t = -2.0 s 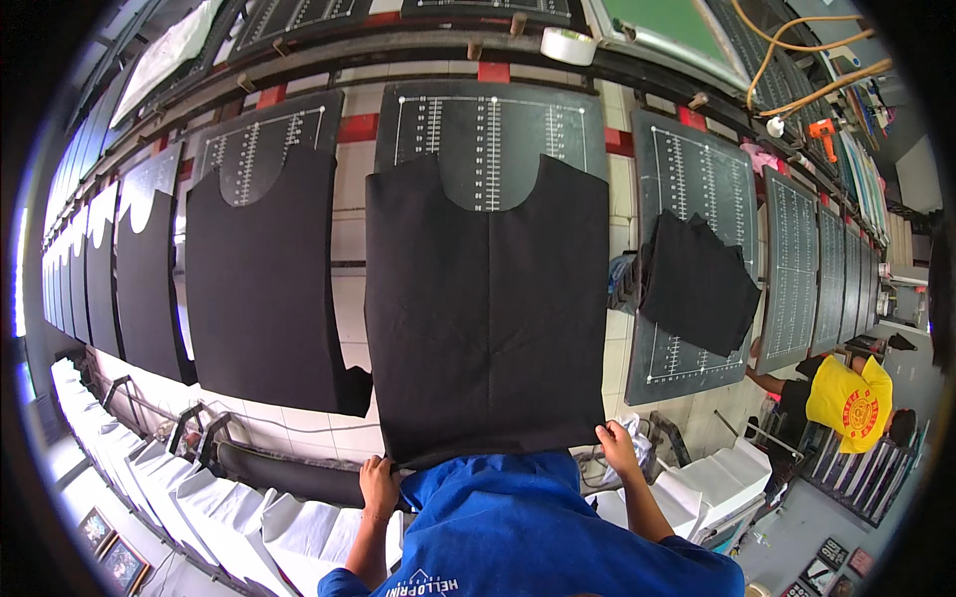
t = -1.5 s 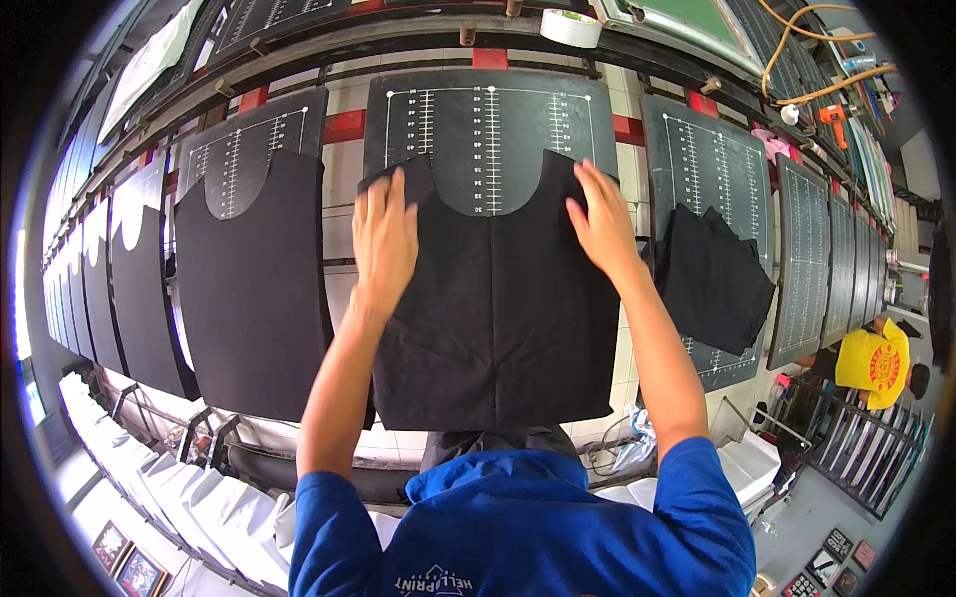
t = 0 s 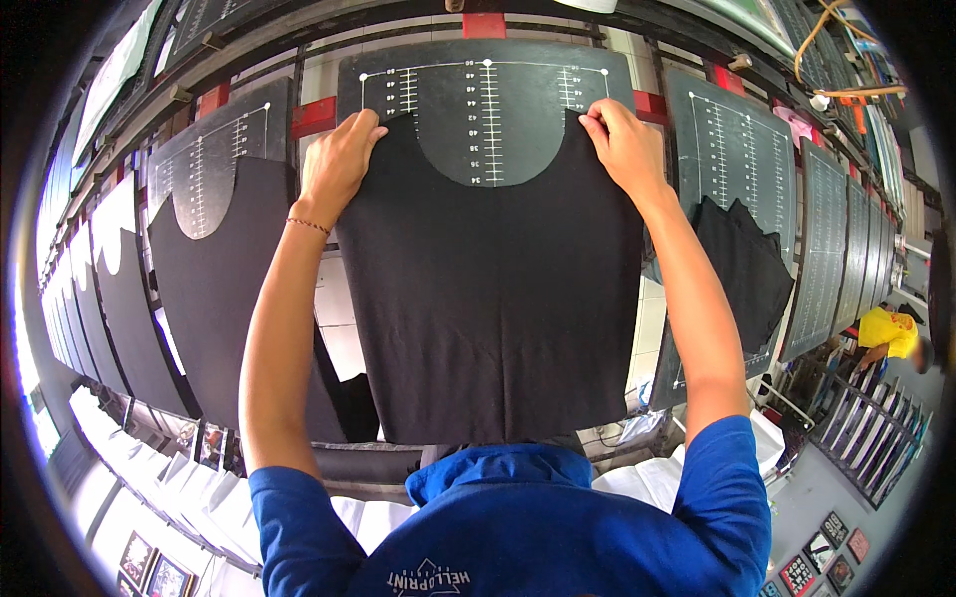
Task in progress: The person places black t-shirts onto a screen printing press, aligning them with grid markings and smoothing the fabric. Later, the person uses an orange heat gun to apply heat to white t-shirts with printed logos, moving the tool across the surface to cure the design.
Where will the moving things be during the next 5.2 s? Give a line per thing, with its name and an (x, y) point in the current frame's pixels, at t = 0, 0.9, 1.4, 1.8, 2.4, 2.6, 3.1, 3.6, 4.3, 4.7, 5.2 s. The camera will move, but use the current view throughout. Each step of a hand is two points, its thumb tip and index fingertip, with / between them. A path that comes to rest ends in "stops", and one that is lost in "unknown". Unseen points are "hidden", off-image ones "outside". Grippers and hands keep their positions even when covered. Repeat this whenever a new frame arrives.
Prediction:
black t-shirt panel: (496, 291) (500, 309) (492, 322) (472, 342) (503, 331) (528, 327) (531, 348) (561, 358) (529, 362) (509, 352) (503, 356)
left hand: (383, 130)/(366, 130) (381, 400)/(395, 390) (368, 405)/(381, 396) (352, 338)/(370, 339) (434, 385)/(398, 362) (523, 370)/(505, 329) (571, 402)/(583, 362) (602, 295)/(588, 251) (530, 288)/(503, 255) (547, 287)/(507, 253) (549, 285)/(508, 251)
right hand: (586, 119)/(599, 114) (626, 406)/(628, 411) (468, 281)/(471, 223) (397, 250)/(381, 193) (541, 292)/(524, 235) (557, 183)/(568, 123) (584, 410)/(592, 378) (630, 328)/(632, 301) (538, 372)/(534, 359) (588, 245)/(583, 234) (585, 253)/(588, 246)

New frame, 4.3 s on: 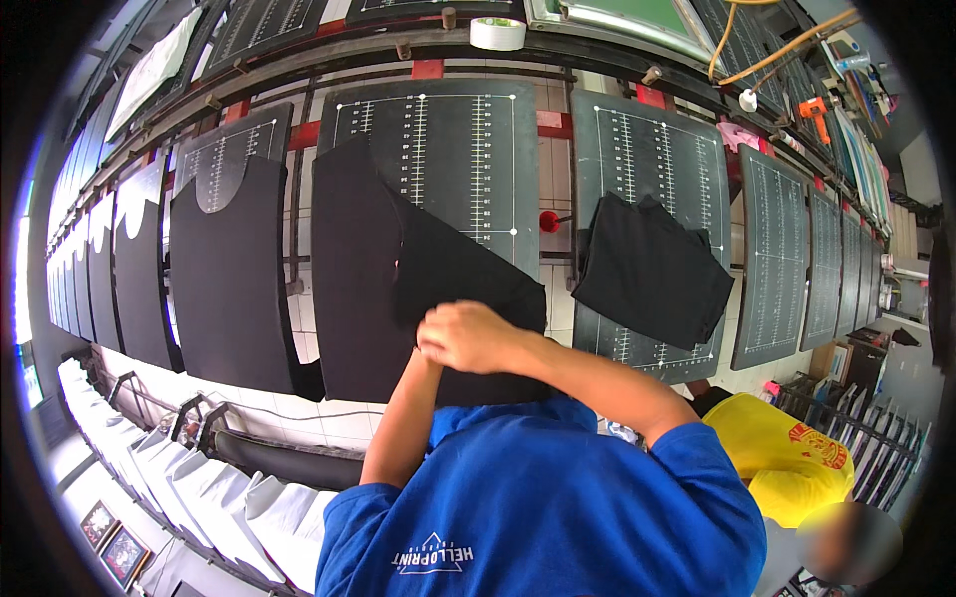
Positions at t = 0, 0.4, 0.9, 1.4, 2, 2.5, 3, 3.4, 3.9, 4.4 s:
black t-shirt panel: (411, 291) (404, 284) (401, 288) (415, 274) (438, 278) (459, 285) stops
black t-shirt panel: (651, 273) (651, 273) (651, 273) (651, 273) (651, 273) (651, 273) (659, 275) (649, 275) (655, 280) (667, 346)
left hand: (454, 272)/(432, 241) (464, 269)/(430, 235) (464, 266)/(430, 234) (497, 218)/(481, 180) (533, 376)/(540, 332) (594, 237)/(582, 208) (630, 306)/(626, 305) (660, 267)/(651, 265) (620, 286)/(623, 292) (591, 413)/(598, 384)
right hand: (434, 321)/(436, 313) (496, 233)/(493, 223) (495, 240)/(496, 233) (562, 286)/(574, 296) (575, 401)/(580, 401) (674, 310)/(676, 295) (664, 313)/(667, 311) (711, 270)/(713, 268) (673, 400)/(670, 395) (682, 269)/(686, 258)

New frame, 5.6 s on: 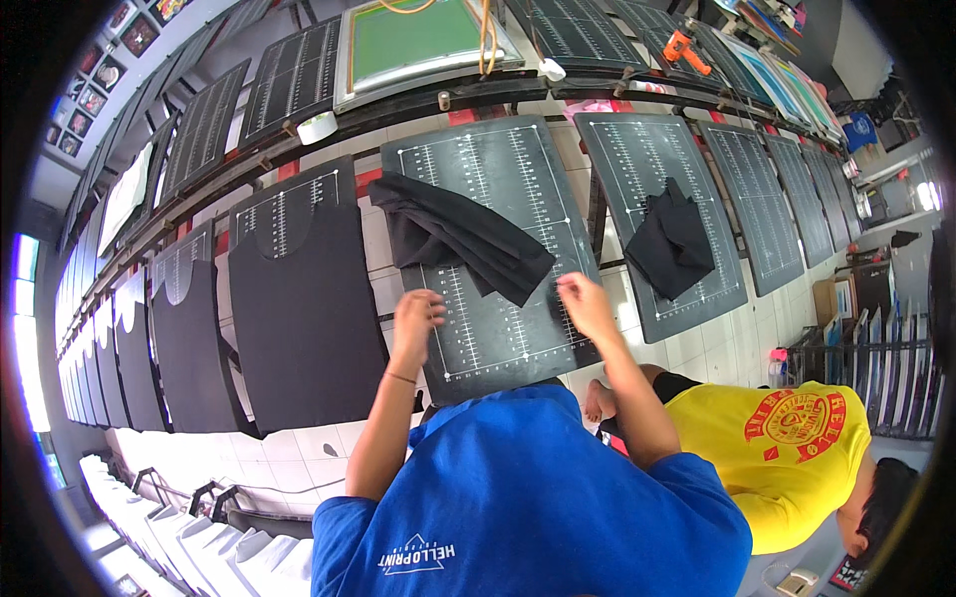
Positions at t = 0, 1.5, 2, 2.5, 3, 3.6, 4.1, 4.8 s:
black t-shirt panel: (463, 236) outside (506, 43) (531, 391) (508, 302) (498, 261) (497, 282) (499, 286)

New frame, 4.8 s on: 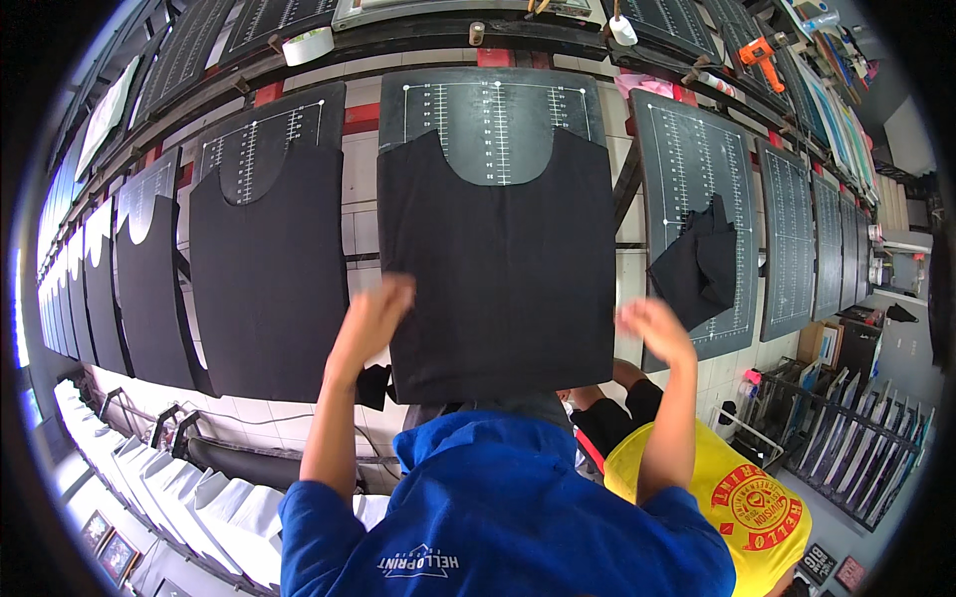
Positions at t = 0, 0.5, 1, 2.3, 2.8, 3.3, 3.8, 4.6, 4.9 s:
black t-shirt panel: (497, 284) (499, 276) (503, 263) (499, 253) (497, 270) (493, 281) (498, 271) stops
left hand: (406, 301)/(408, 299) (428, 144)/(426, 131) (400, 139)/(393, 139) (413, 114)/(395, 121) (358, 237)/(376, 241) (389, 352)/(401, 348) (372, 346)/(394, 345) (385, 430)/(379, 427) (449, 407)/(410, 384)
right hand: (621, 315)/(617, 318) (572, 149)/(581, 144) (595, 141)/(599, 139) (578, 122)/(586, 121) (621, 228)/(616, 223) (608, 344)/(591, 340) (511, 335)/(495, 297) (380, 308)/(358, 263) (520, 239)/(513, 193)

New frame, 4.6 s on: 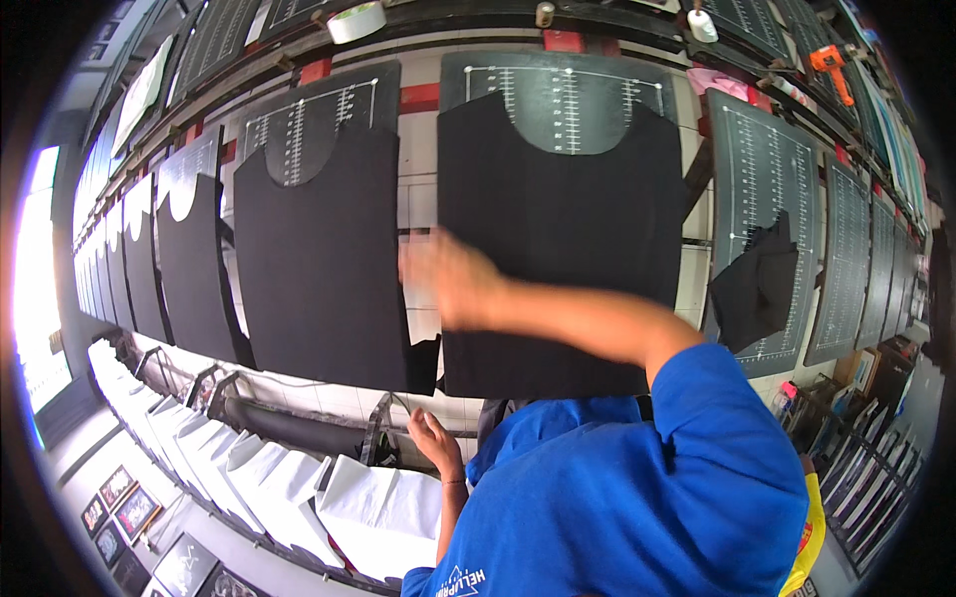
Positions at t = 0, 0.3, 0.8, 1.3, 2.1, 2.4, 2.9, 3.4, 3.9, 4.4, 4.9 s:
black t-shirt panel: (556, 261) (552, 267) (561, 263) (551, 259) (534, 262) stops
black t-shirt panel: (756, 284) (756, 284) (756, 284) (756, 284) (765, 290) (760, 288) (758, 288) (764, 285) (803, 296) (891, 420) hidden
left hand: (429, 414)/(424, 411) (497, 400)/(460, 377) (593, 200)/(580, 155) (569, 400)/(587, 360) (582, 276)/(587, 233) unknown
right hand: (434, 300)/(413, 255) (584, 241)/(580, 191) (573, 389)/(574, 346) (629, 163)/(663, 139) (726, 290)/(725, 291) (753, 324)/(747, 320) (720, 330)/(713, 343) (725, 337)/(720, 340) (785, 357)/(786, 339) (894, 371)/(894, 358) unknown

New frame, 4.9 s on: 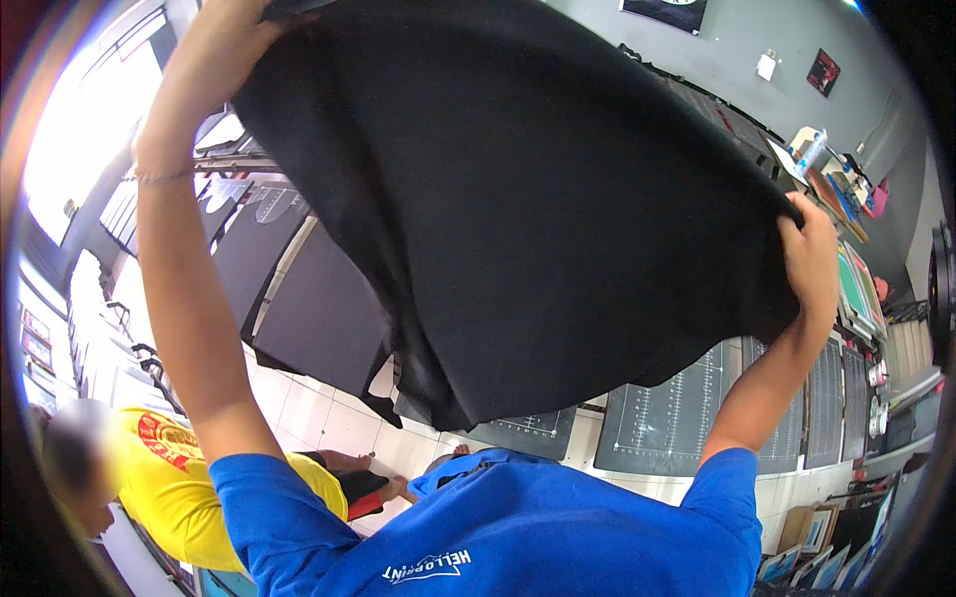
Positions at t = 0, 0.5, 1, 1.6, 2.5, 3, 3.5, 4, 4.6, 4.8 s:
black t-shirt panel: (523, 209) (550, 147) (508, 306) (508, 341) (500, 391) (505, 361) (504, 359) (504, 351) stops
left hand: (267, 28)/outside (234, 48)/(229, 16) (323, 338)/(332, 344) (410, 351)/(412, 349) (358, 452)/(357, 457) (447, 297)/(454, 291) (475, 262)/(475, 259) (481, 244)/(471, 243) stops
right hand: (785, 211)/(782, 198) (913, 247)/(911, 217) (659, 461)/(659, 446) (577, 424)/(557, 426) (563, 522)/(560, 528) (571, 360)/(572, 355) (586, 291)/(591, 288) (593, 279)/(598, 279) (593, 270)/(598, 272) (593, 268)/(597, 269)

